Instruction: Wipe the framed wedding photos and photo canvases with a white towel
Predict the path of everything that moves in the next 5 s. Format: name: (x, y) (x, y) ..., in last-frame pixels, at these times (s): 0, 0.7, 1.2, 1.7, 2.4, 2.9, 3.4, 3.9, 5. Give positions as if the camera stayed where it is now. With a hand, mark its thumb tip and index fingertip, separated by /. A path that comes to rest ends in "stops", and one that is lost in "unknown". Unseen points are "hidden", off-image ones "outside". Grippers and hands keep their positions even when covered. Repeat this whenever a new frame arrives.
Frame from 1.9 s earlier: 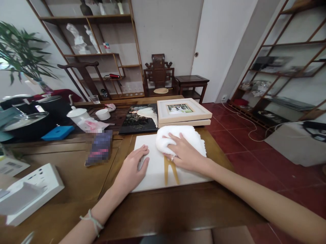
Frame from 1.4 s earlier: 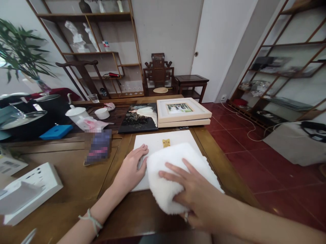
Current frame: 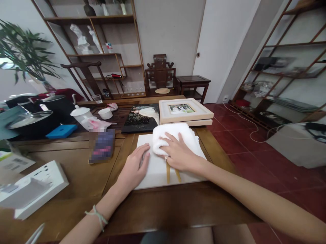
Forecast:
white towel: (177, 140) (178, 143) (170, 171) (170, 137) (192, 140) (194, 152) (197, 156) (194, 146) (182, 136)
left hand: (149, 154)/(152, 149) (148, 154)/(152, 146) (144, 151)/(146, 140) (150, 155)/(153, 153) stops
right hand: (165, 155)/(157, 152) (164, 157)/(158, 153) (162, 211)/(156, 203) (156, 148)/(155, 147) (184, 153)/(178, 152) (190, 173)/(187, 173) (197, 179)/(185, 176) (178, 150)/(177, 151) (168, 146)/(165, 143)

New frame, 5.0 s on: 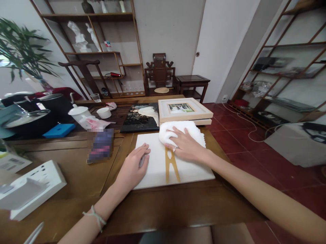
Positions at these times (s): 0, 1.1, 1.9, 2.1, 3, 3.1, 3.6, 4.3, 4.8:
white towel: (181, 135) (185, 135) (181, 143) (176, 139) (165, 136) (162, 139) (177, 171) (205, 176) (185, 144)
left hand: (149, 156)/(152, 154) (149, 156)/(152, 153) (149, 156)/(152, 153) (148, 156)/(152, 154) (144, 151)/(145, 139) (140, 149)/(141, 136) (146, 152)/(150, 144) (150, 157)/(152, 150) (150, 156)/(153, 150)
right hand: (167, 146)/(165, 143) (172, 141)/(171, 142) (165, 156)/(162, 150) (158, 152)/(156, 147) (148, 152)/(148, 148) (144, 159)/(144, 154) (168, 214)/(164, 199) (196, 205)/(194, 206) (168, 150)/(168, 151)

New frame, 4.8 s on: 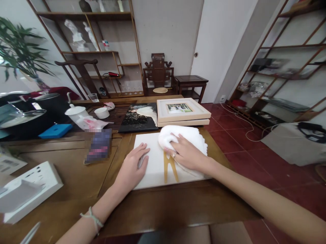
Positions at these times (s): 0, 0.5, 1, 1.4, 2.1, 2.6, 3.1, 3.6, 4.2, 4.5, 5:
white towel: (183, 144) (179, 177) (174, 142) (161, 169) (186, 146) (197, 154) (212, 158) (227, 161) (199, 159) (196, 158) (206, 158)
white close-up wedding photo canvas: (166, 159) (166, 159) (166, 159) (166, 159) (161, 156) (163, 145) (183, 154) (162, 166) (129, 174) stops
left hand: (148, 157)/(151, 150) (147, 156)/(150, 151) (144, 153)/(148, 148) (128, 144)/(131, 140) (124, 139)/(128, 138) (111, 146)/(120, 127) (161, 178)/(162, 164) (146, 159)/(149, 153) (114, 171)/(108, 184) (115, 174)/(108, 185) (119, 172)/(112, 180)
right hand: (166, 150)/(166, 151) (175, 224)/(171, 211) (157, 153)/(155, 149) (155, 208)/(150, 199) (174, 167)/(173, 159) (199, 182)/(200, 185) (207, 147)/(207, 150) (221, 140)/(215, 143) (199, 190)/(204, 194) (216, 172)/(207, 161) (229, 168)/(220, 168)

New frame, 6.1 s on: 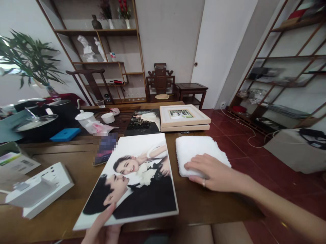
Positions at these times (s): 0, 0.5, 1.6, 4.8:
white towel: (201, 155) (198, 161) (198, 161) (218, 145)
white close-up wedding photo canvas: (136, 176) (130, 184) (131, 159) (146, 120)
dark full-length wedding photo canvas: (145, 121) (141, 122) (132, 91) hidden
left hand: (122, 168)/(124, 168) (122, 186)/(120, 191) (120, 179)/(117, 169) unknown
right hand: (192, 173)/(188, 173) (147, 137)/(145, 125) (153, 96)/(146, 90) (223, 154)/(213, 150)

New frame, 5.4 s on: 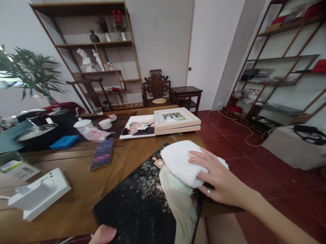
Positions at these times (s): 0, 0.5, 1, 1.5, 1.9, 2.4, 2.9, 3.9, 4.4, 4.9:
white towel: (188, 161) (194, 155) (195, 154) (196, 156) (196, 157) (197, 157) (196, 152) (187, 145) (189, 163) (192, 157)
dark full-length wedding photo canvas: hidden (158, 184) (162, 173) (161, 166) (163, 164) (165, 162) (163, 161) stops
right hand: (199, 180)/(196, 183) (194, 172)/(189, 172) (191, 171)/(187, 171) (196, 176)/(191, 178) (202, 178)/(196, 182) (201, 181)/(195, 185) (203, 166)/(195, 166) (190, 156)/(179, 156) (202, 185)/(190, 186) (199, 178)/(188, 179)

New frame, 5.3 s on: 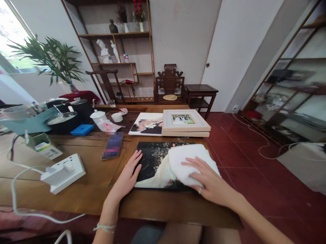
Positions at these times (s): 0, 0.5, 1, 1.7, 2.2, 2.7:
white towel: (193, 164) (192, 163) (187, 155) (181, 171) (186, 152) (188, 164)
right hand: (196, 183)/(187, 183) (193, 183)/(183, 182) (183, 174)/(179, 170) (184, 206)/(173, 201) (184, 168)/(176, 164) (189, 183)/(185, 182)

